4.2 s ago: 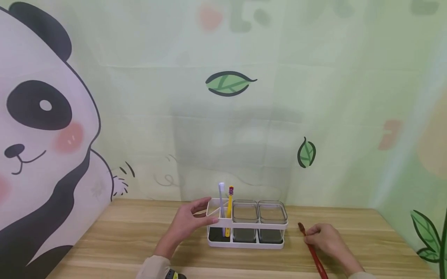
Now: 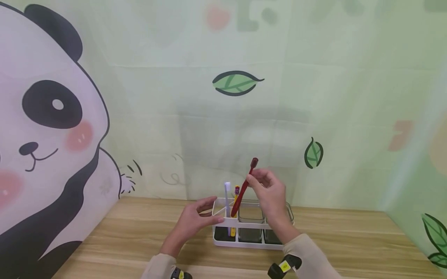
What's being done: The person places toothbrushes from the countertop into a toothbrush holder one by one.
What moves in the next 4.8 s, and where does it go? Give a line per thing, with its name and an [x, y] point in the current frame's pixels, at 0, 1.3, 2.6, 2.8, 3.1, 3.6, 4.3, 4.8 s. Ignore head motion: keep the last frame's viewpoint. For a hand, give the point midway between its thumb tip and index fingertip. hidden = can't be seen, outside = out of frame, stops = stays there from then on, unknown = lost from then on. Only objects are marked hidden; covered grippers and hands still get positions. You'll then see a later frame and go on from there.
red toothbrush: [242, 191] [236, 209] [235, 215] stops
left hand: [218, 201] [218, 201] [218, 202] [218, 202] [218, 202] [218, 202] [213, 195] [203, 189]
right hand: [245, 172] [235, 193] [233, 199] [233, 199] [233, 199] [234, 199] [254, 197] [288, 189]

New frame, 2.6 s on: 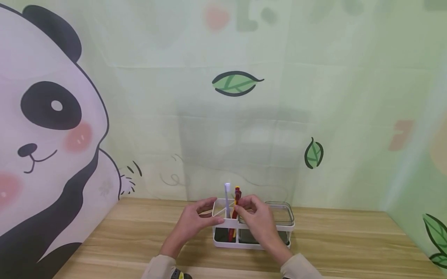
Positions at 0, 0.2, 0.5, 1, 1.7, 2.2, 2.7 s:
left hand: [218, 202] [218, 202] [218, 202] [218, 202] [213, 196] [203, 190] unknown
right hand: [233, 200] [233, 200] [233, 200] [234, 200] [254, 197] [288, 189] unknown

